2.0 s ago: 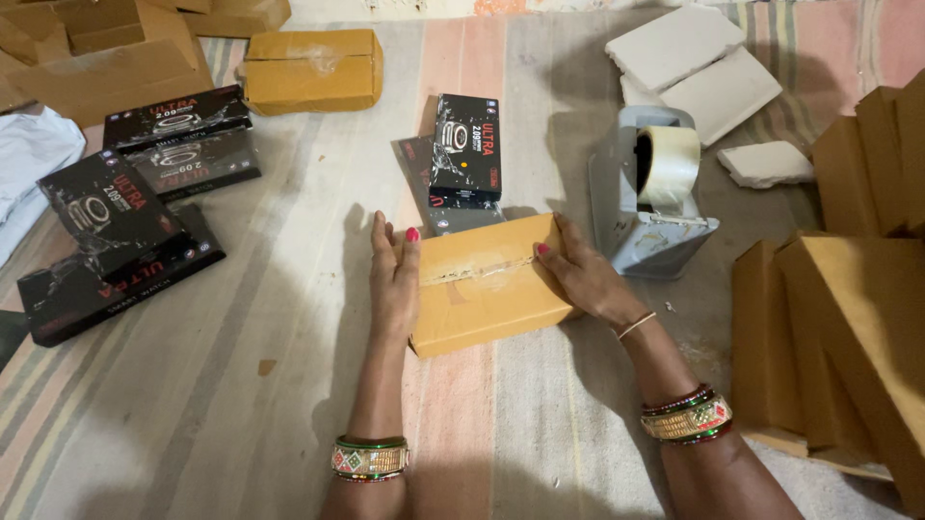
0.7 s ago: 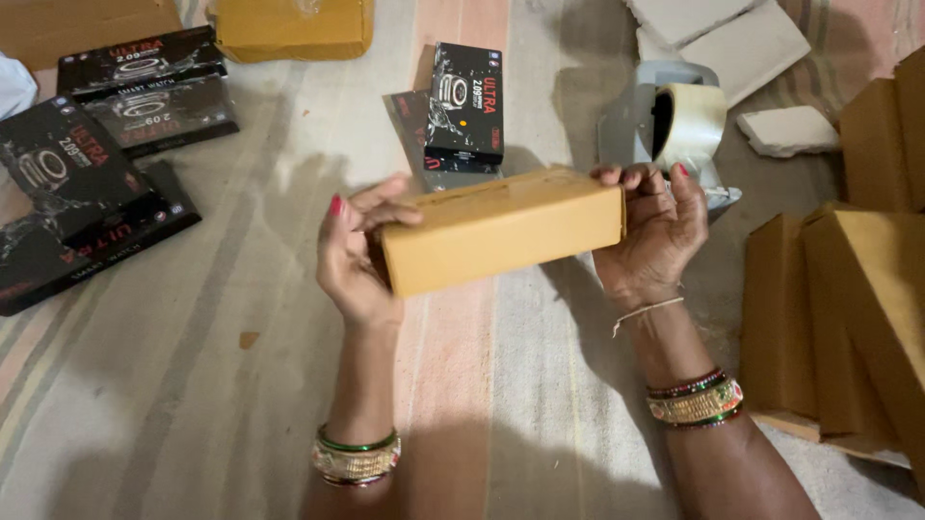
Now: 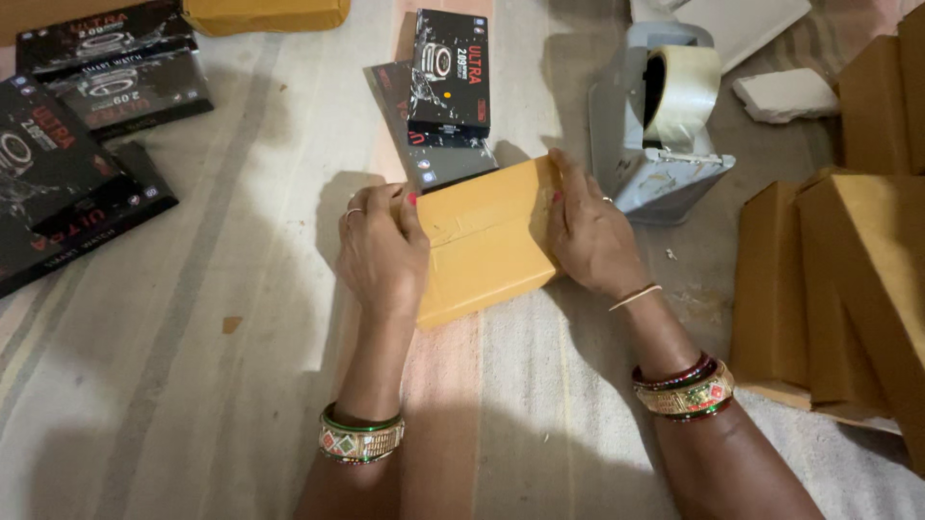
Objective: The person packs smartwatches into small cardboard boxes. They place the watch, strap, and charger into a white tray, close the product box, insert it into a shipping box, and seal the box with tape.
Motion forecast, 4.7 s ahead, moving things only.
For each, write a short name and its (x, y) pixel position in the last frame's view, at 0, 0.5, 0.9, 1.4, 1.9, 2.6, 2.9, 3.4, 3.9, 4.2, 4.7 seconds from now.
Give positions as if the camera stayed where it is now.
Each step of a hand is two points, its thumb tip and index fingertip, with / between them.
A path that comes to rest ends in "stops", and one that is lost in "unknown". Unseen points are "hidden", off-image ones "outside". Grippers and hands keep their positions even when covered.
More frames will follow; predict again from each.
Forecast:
taped brown cardboard shipping box: (484, 240) (484, 241) (488, 242) (494, 238) (487, 238) (486, 239) (487, 231) (497, 205) (484, 237) (481, 238) (490, 241)
left hand: (408, 210)/(398, 195) (465, 206)/(429, 186) (479, 214)/(440, 175) (468, 212)/(436, 181) (464, 210)/(386, 180) (446, 220)/(392, 252) (435, 213)/(412, 232) (412, 222)/(399, 188) (420, 232)/(382, 205) (418, 243)/(398, 216) (412, 245)/(399, 228)
right hand: (556, 196)/(560, 149) (502, 225)/(497, 171) (490, 224)/(476, 178) (483, 229)/(482, 174) (544, 192)/(573, 147) (549, 183)/(581, 206) (549, 185)/(560, 210) (554, 230)/(565, 157) (561, 197)/(582, 187) (546, 198)/(588, 167) (578, 195)/(570, 188)

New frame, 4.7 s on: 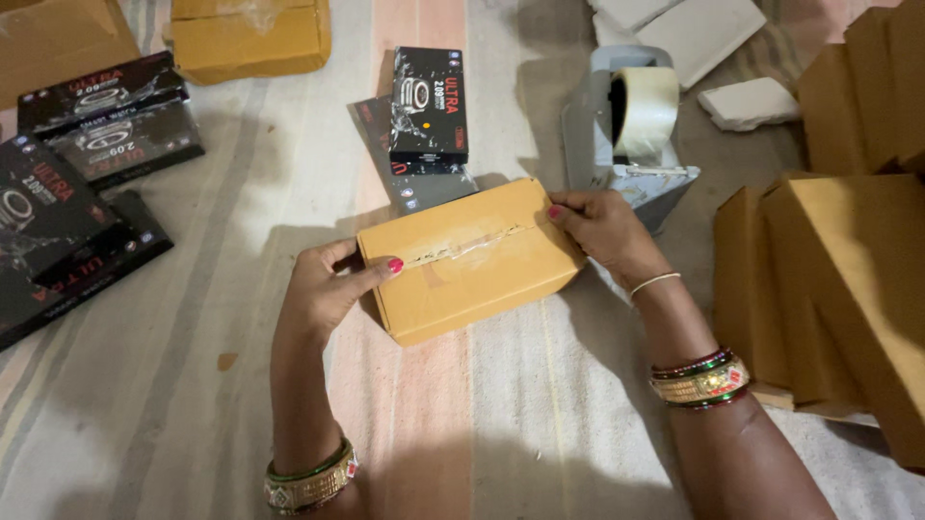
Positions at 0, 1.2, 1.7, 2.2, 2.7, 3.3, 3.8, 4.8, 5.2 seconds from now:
taped brown cardboard shipping box: (471, 259) outside outside outside hidden hidden hidden hidden hidden
black ULTRA watch box lid: (429, 105) (429, 105) (429, 105) (429, 105) (429, 105) (436, 128) (503, 194) (545, 157) (567, 152)
smartwatch body: hidden hidden hidden hidden hidden hidden hidden (520, 278) (504, 293)
left hand: (395, 267)/(384, 252) outside outside outside/(867, 230) (488, 179)/(386, 138) (480, 180)/(394, 149) (439, 224)/(428, 209) (448, 235)/(447, 224) (460, 239)/(439, 197)
right hand: (551, 210)/(545, 204) (548, 221)/(539, 222) (540, 230)/(537, 230) (535, 232)/(532, 235) (530, 230)/(527, 232) (541, 212)/(530, 229) (487, 274)/(544, 191) (526, 235)/(555, 189) (539, 222)/(549, 208)

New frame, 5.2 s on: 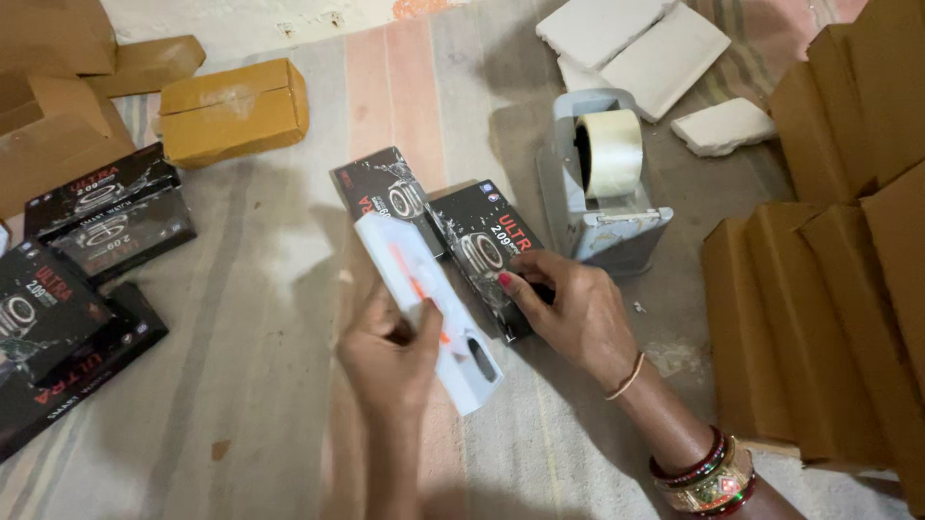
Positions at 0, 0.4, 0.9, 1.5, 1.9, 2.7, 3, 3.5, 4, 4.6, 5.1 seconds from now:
black ULTRA watch box lid: (488, 248) (520, 226) stops
white watch box tray: (429, 311) (450, 291) (376, 295) (411, 293) (454, 281) (455, 285) (456, 283) (458, 285) (468, 289) (363, 280) (378, 282)
long orange watch strap: (416, 286) (482, 276) (474, 293) (488, 230) (449, 258) (434, 272) (430, 271) (428, 274) (444, 278) (339, 282) (353, 281)
smartwatch body: (481, 358) (503, 346) (495, 345) (495, 345) (495, 345) (495, 345) (495, 345) (495, 345) (495, 345) (495, 345) (490, 354)
white charging cable: hidden (470, 299) (404, 274) (442, 269) (491, 239) (490, 251) (509, 230) (542, 207) (475, 252) (383, 254) (399, 256)
left hand: (433, 307)/(410, 267) (459, 300)/(434, 260) (367, 315)/(350, 280) (389, 305)/(379, 280) (429, 300)/(430, 274) (424, 303)/(432, 277) (420, 301)/(429, 280) (415, 304)/(428, 281) (424, 308)/(443, 286) (327, 313)/(344, 292) (339, 312)/(356, 290)
right hand: (510, 282)/(521, 264) (518, 276)/(523, 265) (508, 311)/(525, 274) (521, 260)/(529, 249) (484, 304)/(494, 287) (506, 298)/(504, 264) (535, 256)/(532, 241) (554, 242)/(547, 224) (503, 286)/(502, 266) (518, 301)/(507, 285) (502, 380)/(487, 339)

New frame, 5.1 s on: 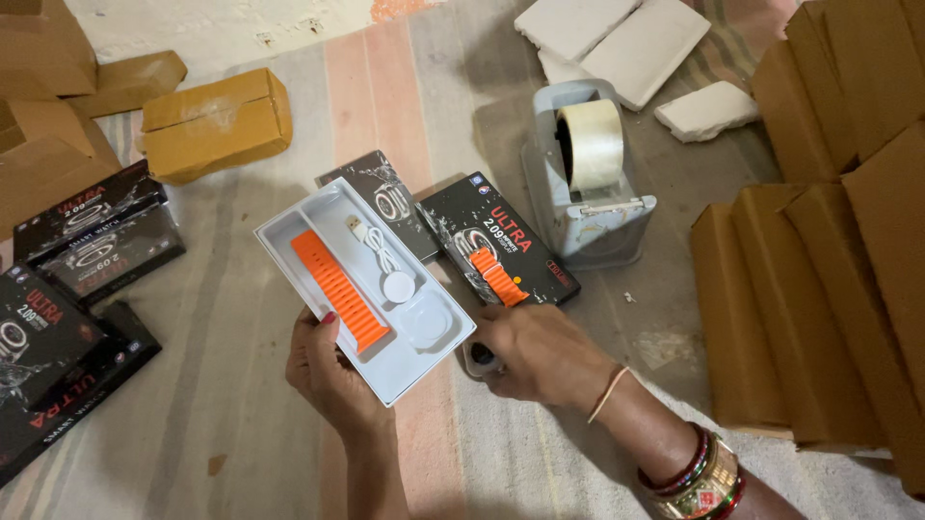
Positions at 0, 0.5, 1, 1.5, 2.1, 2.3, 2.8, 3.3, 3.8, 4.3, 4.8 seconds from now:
white watch box tray: (366, 290) (362, 289) (369, 291) (373, 293) (374, 293) (375, 293) (384, 295) (416, 292) (424, 293) (441, 323) (452, 316)
long orange watch strap: (340, 290) (336, 292) (343, 292) (348, 292) (348, 292) (348, 293) (355, 292) (387, 287) (395, 286) (417, 319) (428, 312)
short orange buckle strap: (497, 277) (497, 277) (497, 277) (497, 277) (497, 277) (497, 277) (497, 277) (497, 277) (497, 277) (491, 276) (492, 250)
smartwatch body: (481, 355) (522, 249) (564, 266) (574, 276) (507, 280) (495, 273) (500, 281) (470, 327) (472, 345) (488, 365) (500, 357)
white charging cable: (384, 263) (375, 268) (381, 268) (385, 270) (387, 270) (387, 270) (396, 274) (433, 267) (446, 267) (459, 297) (469, 292)
left hand: (327, 322)/(344, 300) (323, 322)/(336, 294) (328, 319)/(349, 303) (332, 319)/(352, 302) (332, 322)/(353, 303) (331, 319)/(351, 299) (339, 322)/(357, 309) (370, 309)/(388, 292) (376, 314)/(392, 294) (402, 334)/(415, 334) (415, 324)/(429, 320)
right hand: (495, 381)/(478, 341) (564, 215)/(499, 225) (602, 195)/(538, 245) (601, 195)/(511, 243) (510, 259)/(494, 255) (488, 295)/(496, 249) (495, 279)/(489, 247) (463, 320)/(470, 293) (475, 291)/(475, 284) (500, 299)/(503, 262) (508, 265)/(519, 231)

